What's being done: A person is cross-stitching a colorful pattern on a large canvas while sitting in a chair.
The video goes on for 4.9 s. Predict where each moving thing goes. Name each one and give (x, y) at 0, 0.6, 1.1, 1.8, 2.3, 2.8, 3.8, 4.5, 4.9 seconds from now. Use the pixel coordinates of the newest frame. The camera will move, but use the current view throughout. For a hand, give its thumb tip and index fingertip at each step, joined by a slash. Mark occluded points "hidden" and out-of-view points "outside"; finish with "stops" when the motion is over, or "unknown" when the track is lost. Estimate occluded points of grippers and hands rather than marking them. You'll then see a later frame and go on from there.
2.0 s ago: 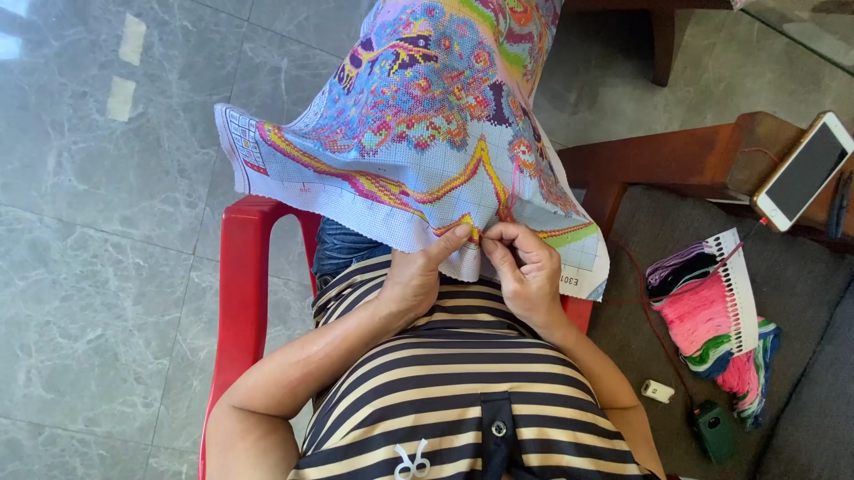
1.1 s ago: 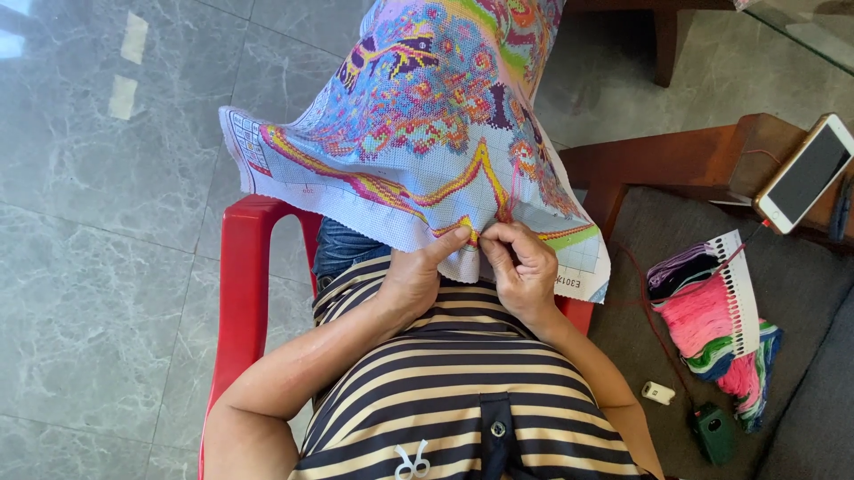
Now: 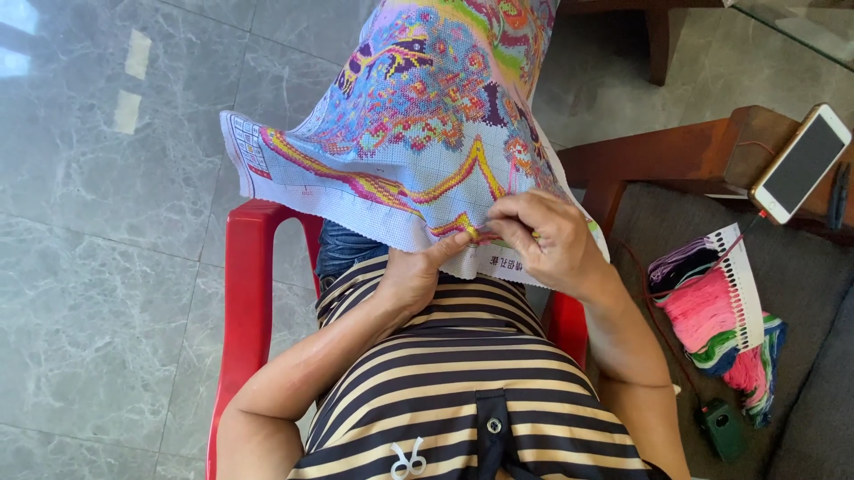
needle with pink thread: (484, 225) (491, 219) (481, 236) (471, 218) (476, 224) (480, 230) (463, 220) (455, 249) (470, 235)
left hand: (483, 225)/(460, 187) (482, 224)/(461, 190) (484, 231)/(463, 199) (476, 237)/(461, 216) (447, 229)/(410, 208) (466, 229)/(447, 199) (466, 231)/(448, 192) (464, 227)/(446, 198) (472, 228)/(453, 199)
right hand: (493, 213)/(487, 216) (502, 215)/(496, 216) (489, 238)/(485, 237) (480, 208)/(476, 216) unknown

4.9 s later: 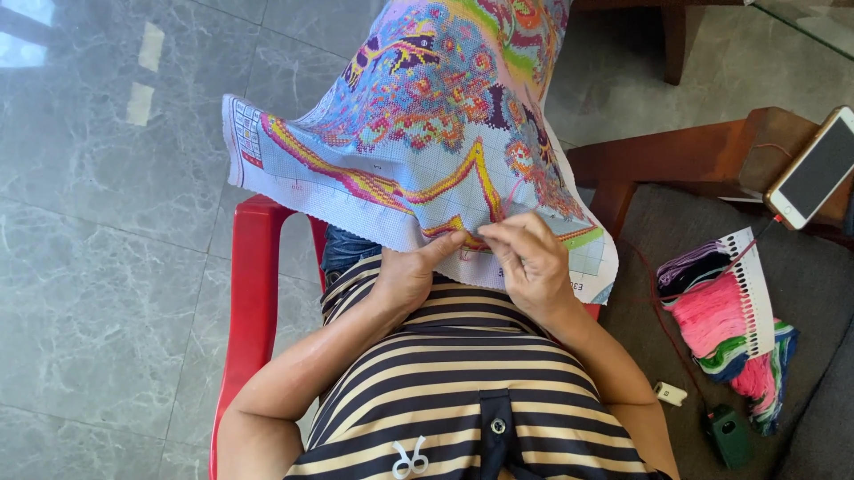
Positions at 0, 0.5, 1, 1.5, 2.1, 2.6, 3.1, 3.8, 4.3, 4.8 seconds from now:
needle with pink thread: (476, 233) (472, 233) (472, 233) (473, 233) (473, 234) (481, 232) (460, 233) (766, 200) (474, 243) (482, 243)
left hand: (479, 227)/(460, 197) (475, 225)/(459, 196) (475, 225)/(459, 197) (473, 225)/(453, 192) (474, 221)/(450, 185) (477, 225)/(451, 186) (473, 232)/(457, 206) (487, 238)/(460, 215) (481, 242)/(466, 205) (476, 237)/(460, 200)
right hand: (494, 235)/(481, 231) (491, 239)/(475, 230) (492, 239)/(474, 231) (494, 236)/(477, 231) (482, 231)/(476, 231) (496, 227)/(483, 228) (462, 229)/(460, 226) (667, 217)/(659, 207) (493, 251)/(472, 243) (495, 250)/(484, 244)

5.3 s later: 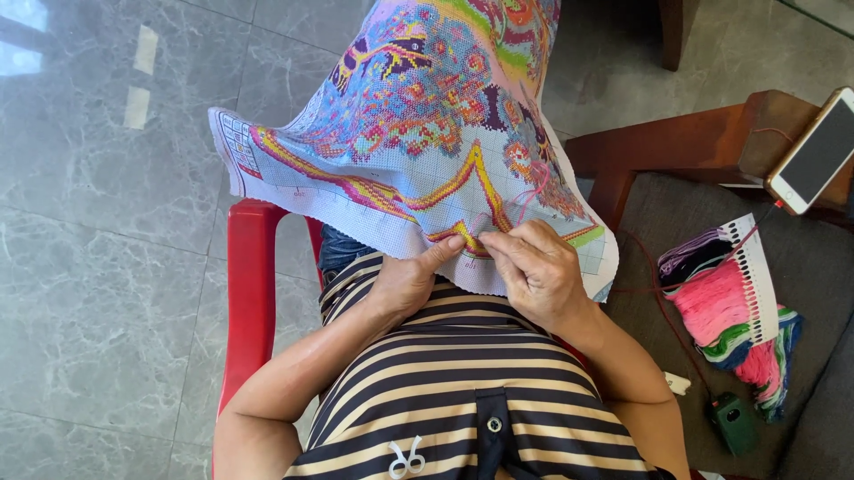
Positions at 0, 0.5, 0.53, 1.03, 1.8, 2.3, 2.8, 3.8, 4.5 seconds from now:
needle with pink thread: (478, 239) (477, 238) (478, 240) (475, 237) (484, 234) (456, 233) (688, 251) (475, 249) (475, 239)
left hand: (474, 232)/(456, 193) (473, 233)/(456, 196) (473, 232)/(456, 195) (471, 227)/(453, 190) (477, 234)/(461, 193) (466, 239)/(455, 221) (464, 232)/(446, 211) (468, 235)/(453, 194) (470, 237)/(455, 193)
right hand: (493, 241)/(481, 240) (492, 240)/(481, 241) (491, 239)/(481, 241) (484, 233)/(477, 237) (497, 236)/(483, 236) (456, 234)/(456, 229) (753, 228)/(800, 223) (495, 272)/(476, 251) (493, 244)/(481, 236)

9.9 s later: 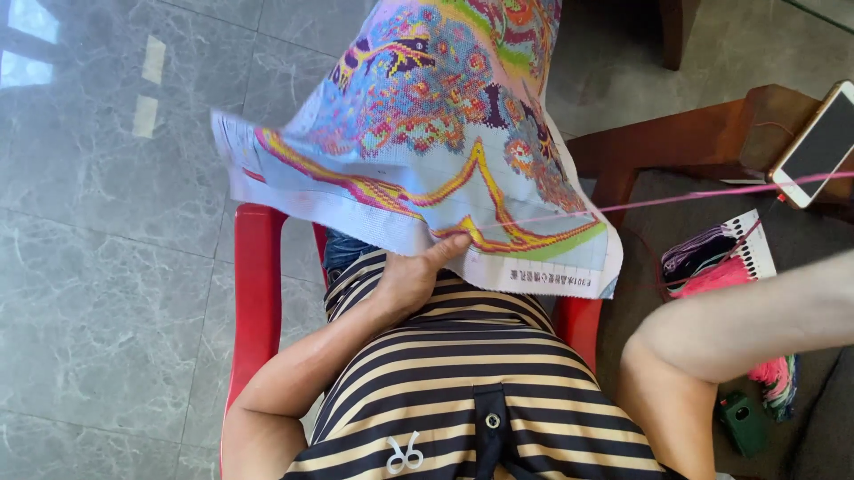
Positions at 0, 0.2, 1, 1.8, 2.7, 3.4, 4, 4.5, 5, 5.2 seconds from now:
colorful cross-stitch canvas: (432, 144) (435, 141) (435, 137) (434, 136) (434, 137) (438, 136) (441, 131) (472, 152) (487, 153) (470, 147)
needle with pink thread: hidden (757, 166) (483, 232) (482, 230) (480, 230) (483, 228) (493, 224) (477, 230) (510, 228) (503, 232)
left hand: (471, 232)/(457, 205) (471, 231)/(455, 201) (477, 229)/(463, 190) (472, 229)/(456, 191) (473, 229)/(457, 195) (480, 229)/(460, 196) (489, 215)/(465, 185) (421, 271)/(429, 236) (479, 255)/(485, 225) (501, 234)/(486, 203)

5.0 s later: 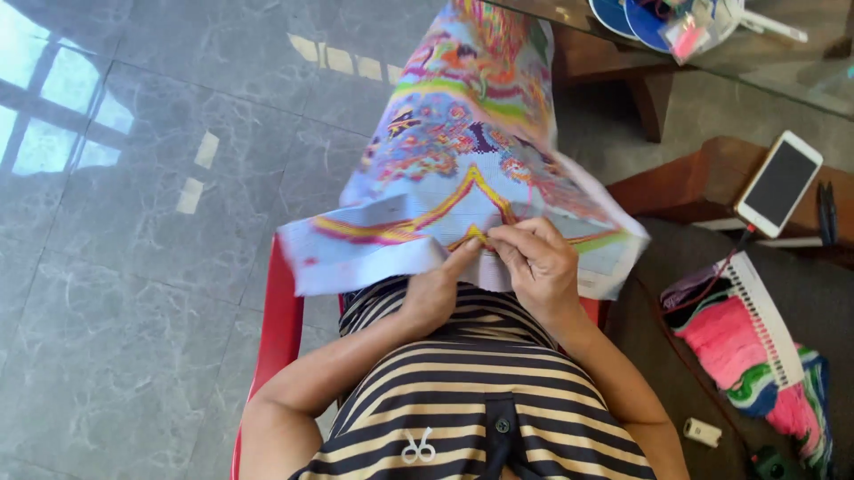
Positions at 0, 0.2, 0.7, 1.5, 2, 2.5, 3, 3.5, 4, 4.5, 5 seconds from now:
colorful cross-stitch canvas: (460, 167) (443, 162) (432, 155) (427, 151) (426, 152) (423, 151) (421, 151) (417, 150) (412, 155) stops
needle with pink thread: (486, 237) (481, 241) (475, 240) (476, 236) (472, 235) (470, 236) (469, 236) (471, 233) (475, 247) (454, 235) (435, 190)
left hand: (464, 265)/(470, 235) (483, 244)/(467, 214) (476, 245)/(458, 209) (467, 232)/(447, 202) (465, 233)/(451, 207) (461, 232)/(456, 209) (461, 230)/(458, 210) (473, 229)/(461, 202) (471, 239)/(456, 205) (482, 221)/(464, 227) (454, 220)/(424, 213)
right hand: (495, 237)/(489, 236) (486, 239)/(482, 236) (484, 251)/(470, 230) (485, 242)/(475, 234) (483, 246)/(474, 238) (481, 243)/(472, 235) (479, 240)/(470, 234) (486, 232)/(479, 222) (486, 250)/(483, 250) (464, 237)/(457, 227) (444, 164)/(444, 179)

